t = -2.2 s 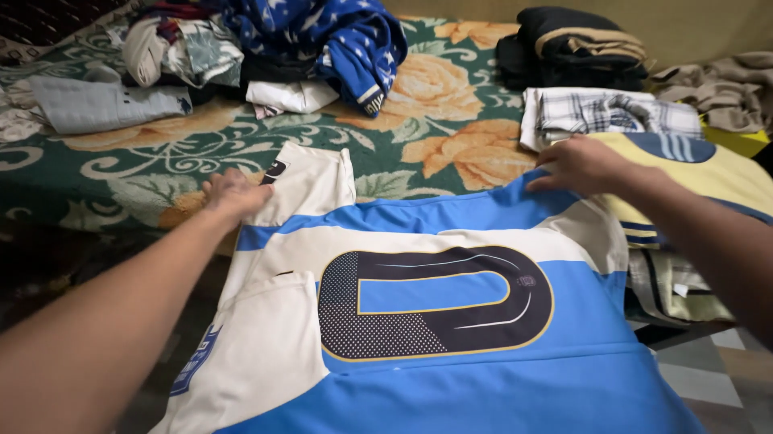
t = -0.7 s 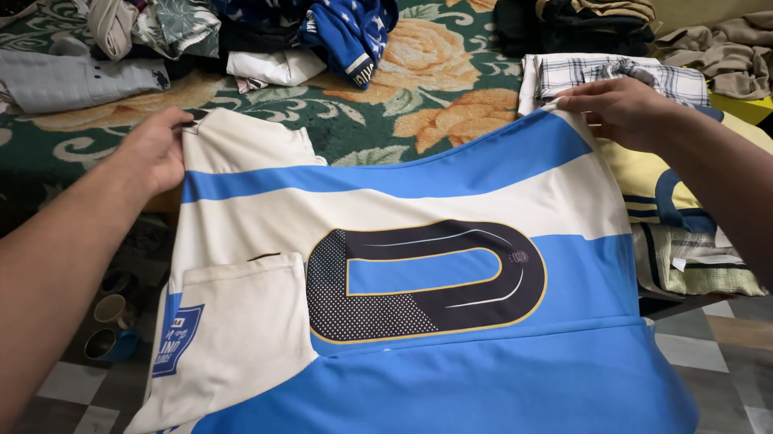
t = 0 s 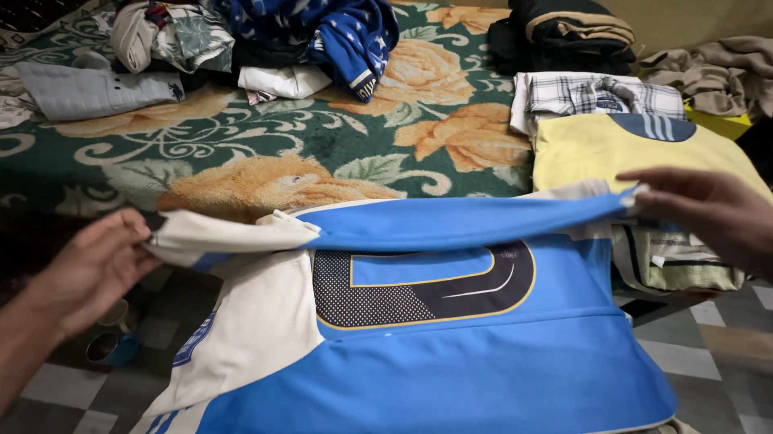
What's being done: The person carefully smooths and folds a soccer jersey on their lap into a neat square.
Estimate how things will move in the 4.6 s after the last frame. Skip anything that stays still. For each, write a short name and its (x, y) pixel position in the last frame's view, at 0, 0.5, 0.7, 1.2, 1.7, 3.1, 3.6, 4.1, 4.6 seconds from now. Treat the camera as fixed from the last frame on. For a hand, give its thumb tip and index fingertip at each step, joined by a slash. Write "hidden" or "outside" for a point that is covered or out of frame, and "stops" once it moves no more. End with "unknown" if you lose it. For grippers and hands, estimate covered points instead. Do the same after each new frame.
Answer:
left hand: (149, 232)/(136, 236) (158, 251)/(162, 237) (145, 285)/(138, 281) (150, 331)/(165, 349) (243, 216)/(243, 229) (247, 240)/(250, 238) (242, 235)/(245, 235) (237, 237)/(242, 250) (194, 267)/(200, 273)
right hand: (642, 199)/(617, 182) (637, 243)/(634, 235) (634, 265)/(631, 256) (628, 244)/(608, 241) (575, 177)/(587, 197) (561, 206)/(592, 218) (583, 173)/(602, 191) (526, 218)/(514, 211) (534, 203)/(530, 188)

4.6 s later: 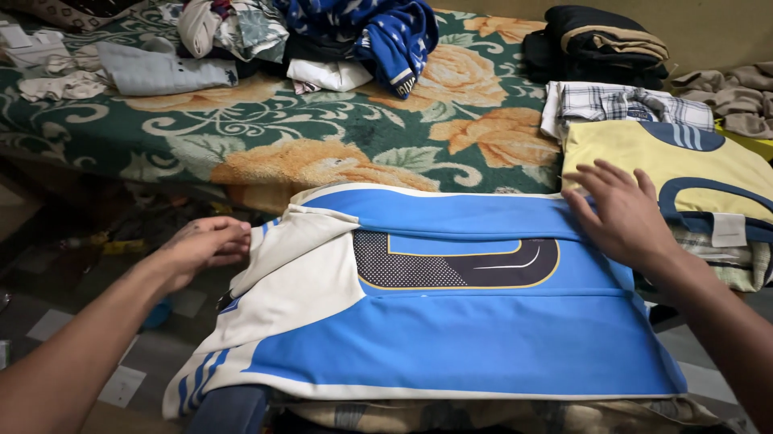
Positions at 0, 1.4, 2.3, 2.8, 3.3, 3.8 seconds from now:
blue and white soccer jersey: (441, 295) (443, 290) (453, 293) (470, 295) (475, 286) (482, 279)
left hand: (249, 227)/(252, 234) (248, 222)/(258, 254) (408, 278)/(400, 229) (456, 260)/(446, 209) (595, 201)/(562, 192) (598, 207)/(576, 189)
right hand: (565, 191)/(560, 179) (338, 308)/(306, 285) (465, 251)/(465, 212) (678, 279)/(653, 282) (665, 325)/(661, 350) (677, 328)/(664, 344)

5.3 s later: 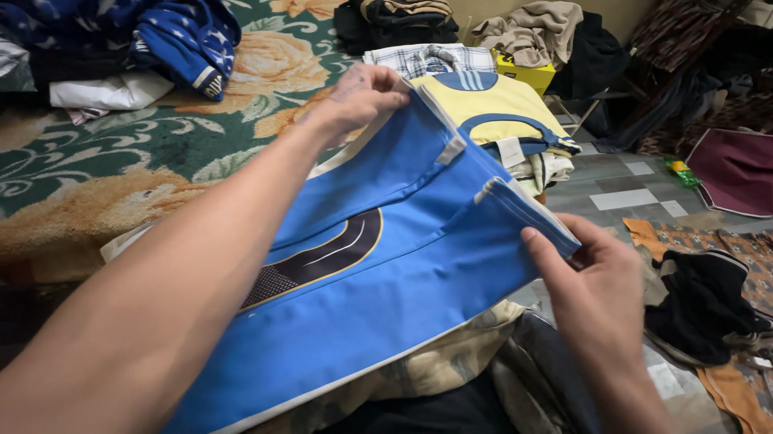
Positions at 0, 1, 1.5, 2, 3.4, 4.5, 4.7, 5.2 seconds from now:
blue and white soccer jersey: (350, 265) (233, 314) (215, 316) (209, 311) (314, 281) (264, 307) (262, 313) (261, 313)
left hand: (408, 100)/(405, 97) (230, 192)/(245, 184) (218, 175)/(243, 172) (308, 219)/(274, 183) (554, 292)/(543, 277) (222, 389)/(193, 423) (212, 398)/(182, 432) (196, 382)/(153, 393)
right hand: (525, 234)/(524, 228) (305, 407)/(318, 386) (266, 370)/(287, 353) (367, 267)/(371, 220) (423, 105)/(414, 119) (220, 163)/(240, 178) (211, 187)/(230, 198) (203, 195)/(189, 196)

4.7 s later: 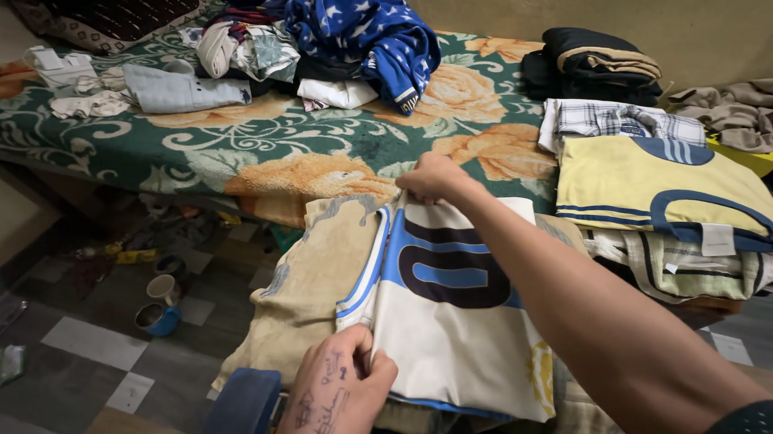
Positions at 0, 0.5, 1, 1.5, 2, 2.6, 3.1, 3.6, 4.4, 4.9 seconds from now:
blue and white soccer jersey: (447, 304) (446, 304) (441, 273) (459, 240) (457, 235) (483, 87) (482, 252) (485, 273) (473, 271) (460, 269)
left hand: (378, 356)/(356, 371) (372, 336)/(340, 330) (347, 305)/(340, 302) (375, 254)/(356, 227) (366, 272)/(349, 267) (341, 94)/(331, 95) (345, 290)/(367, 270) (432, 203)/(423, 150) (439, 196)/(430, 179) (397, 216)/(386, 206)
right hand: (406, 185)/(417, 199) (404, 191)/(387, 188) (418, 168)/(423, 169) (475, 132)/(473, 124) (473, 125)/(473, 116) (618, 89)/(626, 69) (606, 297)/(618, 300) (534, 231)/(518, 212) (477, 191)/(468, 184) (495, 218)/(509, 209)

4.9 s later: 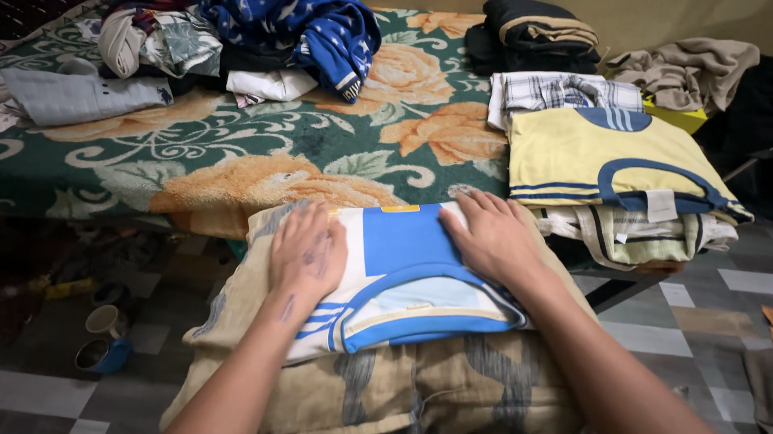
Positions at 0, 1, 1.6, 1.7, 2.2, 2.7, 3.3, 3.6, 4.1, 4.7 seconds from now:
blue and white soccer jersey: (408, 275) (421, 265) (421, 267) (420, 265) (420, 264) (421, 272) (421, 294) (424, 297) (430, 309) (433, 338)
left hand: (338, 222)/(328, 209) (305, 208)/(302, 227) (301, 216)/(300, 236) (305, 215)/(301, 236) (307, 211)/(298, 231) (313, 232)/(288, 252) (319, 275)/(293, 295) (319, 315)/(288, 343) (314, 327)/(288, 350) (257, 264)/(273, 279)
right hand: (442, 211)/(458, 198) (502, 199)/(501, 230) (515, 209)/(513, 237) (516, 207)/(513, 236) (509, 204)/(511, 243) (513, 229)/(531, 251) (525, 285)/(556, 323) (538, 309)/(586, 346) (561, 368)/(608, 411) (598, 284)/(636, 339)

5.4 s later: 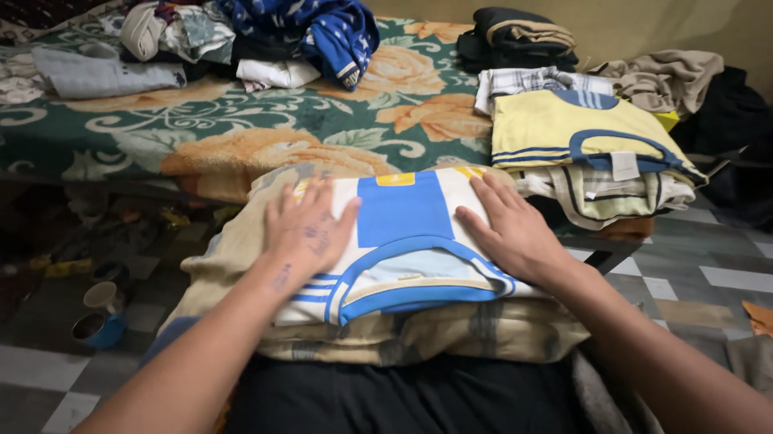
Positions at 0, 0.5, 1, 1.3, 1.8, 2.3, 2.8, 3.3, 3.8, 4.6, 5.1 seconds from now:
left hand: (358, 204)/(329, 185) (335, 190)/(305, 176) (365, 200)/(345, 182) (338, 190)/(321, 178) (311, 161)/(303, 157) (370, 205)/(352, 184) (412, 223)/(408, 190) (391, 206)/(382, 176) (355, 197)/(333, 178) (324, 182)/(308, 188) (308, 186)/(277, 205)
right hand: (453, 210)/(468, 180) (461, 198)/(485, 177) (435, 207)/(432, 181) (452, 194)/(456, 172) (501, 183)/(515, 174) (460, 199)/(461, 176) (437, 233)/(433, 187) (472, 200)/(496, 168) (480, 187)/(478, 183) (493, 194)/(491, 184) (502, 184)/(509, 190)

